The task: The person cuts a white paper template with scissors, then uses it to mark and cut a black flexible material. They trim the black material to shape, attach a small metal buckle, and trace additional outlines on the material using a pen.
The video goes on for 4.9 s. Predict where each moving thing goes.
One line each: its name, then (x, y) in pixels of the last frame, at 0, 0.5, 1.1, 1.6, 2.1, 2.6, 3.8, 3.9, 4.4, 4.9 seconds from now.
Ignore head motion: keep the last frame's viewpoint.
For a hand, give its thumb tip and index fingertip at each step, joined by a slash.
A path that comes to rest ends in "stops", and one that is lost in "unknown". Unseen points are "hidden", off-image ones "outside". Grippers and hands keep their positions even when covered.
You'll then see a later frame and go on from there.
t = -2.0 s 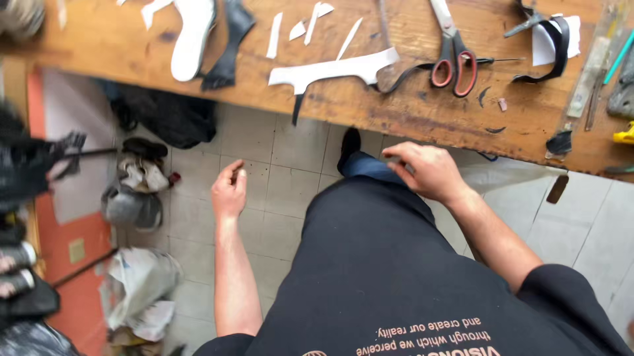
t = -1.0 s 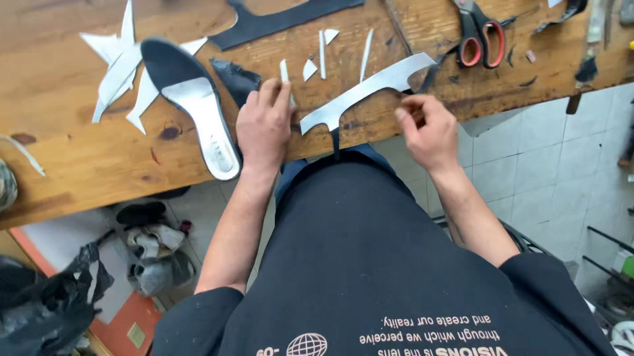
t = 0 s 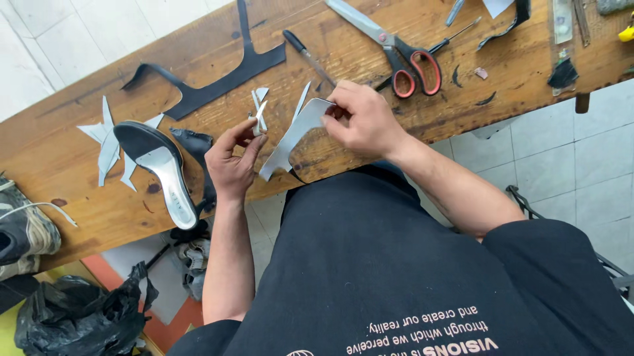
white-backed leather shoe upper: (295, 133) (383, 15) (399, 18) stops
small white paper strip: (260, 114) (331, 31) (326, 42) stops
black leather shoe upper with straps: (226, 85) (226, 85) (226, 85) (226, 85) (219, 90) (215, 121) (246, 152) stops
high-heeled shoe sole: (163, 170) (163, 170) (163, 170) (163, 170) (163, 170) (163, 170) (101, 218) (101, 219) (123, 177) (68, 228)
white paper template: (109, 153) (109, 153) (109, 153) (109, 153) (109, 153) (115, 143) (51, 231) (71, 233) (70, 229) (43, 255)
left hand: (265, 136)/(253, 121) (337, 56)/(335, 35) (321, 101)/(318, 83) (210, 227)/(209, 220) (105, 260)/(115, 251) (108, 171)/(90, 166) (65, 251)/(67, 250) (71, 252)/(74, 250) (73, 253)/(75, 248) (45, 286)/(48, 276)
right hand: (323, 117)/(333, 115) (438, 15)/(445, 25) (413, 87)/(412, 83) (257, 136)/(252, 121) (235, 92)/(228, 73) (229, 133)/(227, 129) (128, 268)/(106, 267) (127, 272)/(106, 269) (140, 243)/(113, 228) (102, 274)/(69, 274)

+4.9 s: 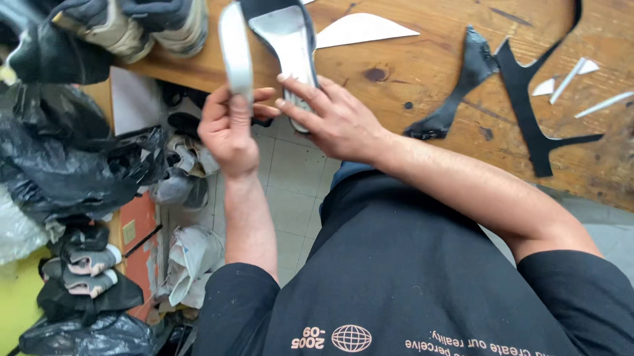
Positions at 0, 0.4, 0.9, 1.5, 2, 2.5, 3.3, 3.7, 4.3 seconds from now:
high-heeled shoe sole: (287, 44) (299, 50) stops
white paper template: (236, 54) (305, 101) (452, 137) (474, 136) (523, 135) (576, 136) (612, 119) (600, 123) (601, 124)
red and black scissors: outside outside outside outside outside outside (587, 165) stops
left hand: (233, 98)/(239, 86) (296, 130)/(302, 110) (432, 151)/(444, 146) (467, 132)/(471, 122) (539, 140)/(534, 141) (599, 142)/(597, 144) outside/(629, 136) (625, 130)/(608, 138) (626, 131)/(608, 139)
right hand: (292, 130)/(277, 104) (334, 131)/(327, 95) (462, 138)/(464, 135) (505, 161)/(513, 158) outside outside (576, 204)/(579, 191) (572, 204)/(575, 192) (570, 205)/(574, 194)

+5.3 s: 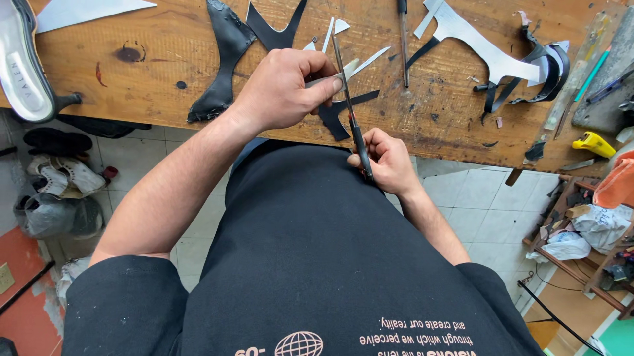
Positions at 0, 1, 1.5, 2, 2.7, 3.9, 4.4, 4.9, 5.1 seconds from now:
black leather shoe upper with straps: (330, 114) (330, 114) (330, 114) (307, 72) (280, 79) (275, 107) (284, 103) (291, 102) (296, 103)
white paper template: (327, 81) (299, 103) (367, 135) (410, 127) (427, 122) (363, 82) (369, 86) (371, 89) (370, 91)
red and black scissors: (354, 121) (448, 94) (456, 89) stops
left hand: (337, 83)/(330, 91) (303, 106)/(305, 100) (364, 140)/(368, 147) (353, 142)/(356, 110) (339, 118)/(346, 96) (343, 119)/(344, 116) (349, 108)/(350, 105) (355, 107)/(355, 105) (358, 106)/(358, 100)
right hand: (348, 159)/(361, 152) (449, 127)/(464, 115) (368, 142)/(354, 139) (403, 125)/(405, 122) (419, 129)/(427, 124) (363, 81)/(367, 77) (380, 76)/(381, 71) (380, 76)/(383, 75) (379, 78)/(383, 77)

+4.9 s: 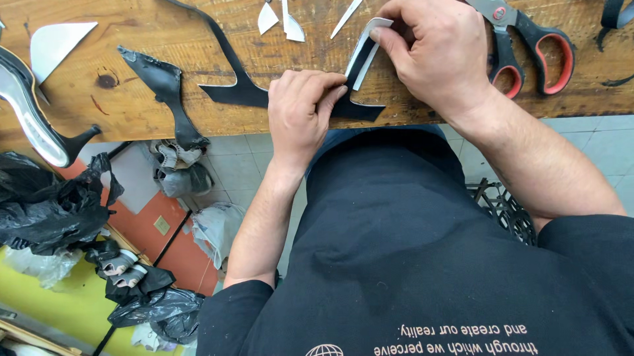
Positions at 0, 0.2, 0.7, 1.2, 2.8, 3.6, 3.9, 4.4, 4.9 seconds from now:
black leather shoe upper with straps: (262, 98) (265, 99) (273, 98) (272, 98) (274, 99) (274, 97) (277, 98) (285, 101) (285, 101)
left hand: (342, 85)/(342, 82) (344, 83)/(342, 76) (352, 115)/(349, 95) (355, 116)/(347, 97) (349, 111)/(350, 93) (350, 111)/(350, 92) (349, 112)/(352, 96) (360, 122)/(359, 96) (360, 122)/(361, 97)

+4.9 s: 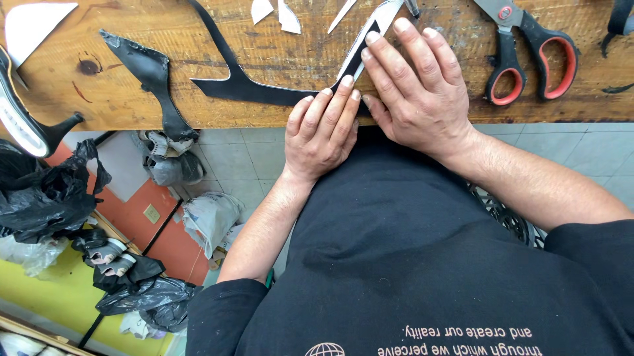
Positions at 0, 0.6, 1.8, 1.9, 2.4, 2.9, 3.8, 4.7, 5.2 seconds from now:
pen with black cap: (412, 8) (412, 8) (412, 8) (412, 8) (412, 8) (412, 8) outside (416, 16) (416, 16)
left hand: (355, 121)/(357, 94) (353, 124)/(358, 95) (357, 124)/(362, 97) (357, 122)/(362, 96) (357, 119)/(362, 95) (354, 124)/(358, 97) (349, 124)/(355, 97) (347, 121)/(357, 98) (354, 101)/(357, 92)
right hand: (364, 96)/(363, 54) (377, 89)/(367, 55) outside outside outside (583, 34)/(588, 33) outside (493, 22)/(504, 24) (455, 74)/(460, 71)

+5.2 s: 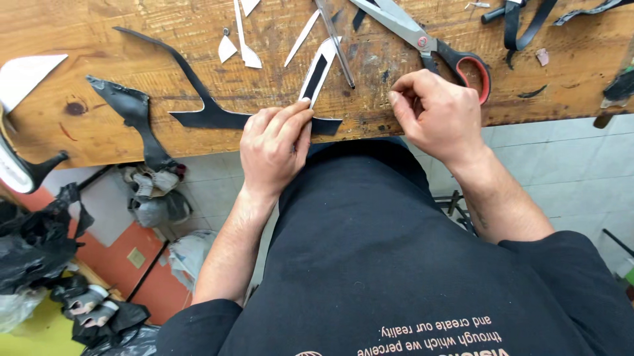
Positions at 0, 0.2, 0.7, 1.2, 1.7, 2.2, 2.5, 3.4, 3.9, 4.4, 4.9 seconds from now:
black leather shoe upper with straps: (241, 121) (241, 121) (242, 122) (242, 120) (305, 143) (269, 149) (263, 124) (274, 134) (298, 163) stops
red and black scissors: (427, 44) (427, 44) (427, 44) (427, 44) (427, 44) (427, 44) (427, 44) (427, 44) (442, 84) (472, 63) (411, 155)
pen with black cap: (335, 42) (335, 42) (357, 26) (355, 39) (355, 39) (355, 39) (355, 39) hidden hidden hidden hidden
left hand: (310, 119)/(312, 111) (312, 109)/(312, 99) (320, 93)/(312, 86) (319, 98)/(314, 96) (316, 133)/(313, 128) (283, 130)/(268, 122) (259, 101)/(261, 105) (289, 162)/(291, 151) (288, 170)/(301, 159) (291, 177)/(303, 163) (300, 172)/(307, 164)
right hand: (392, 92)/(396, 89) (361, 93)/(370, 88) (361, 53)/(380, 52) (345, 104)/(345, 84) (340, 107)/(336, 103) (325, 138)/(319, 140) (304, 154)/(300, 155) (343, 173)/(339, 164) (437, 108)/(443, 100) (465, 82)/(478, 80) (420, 177)/(420, 167)

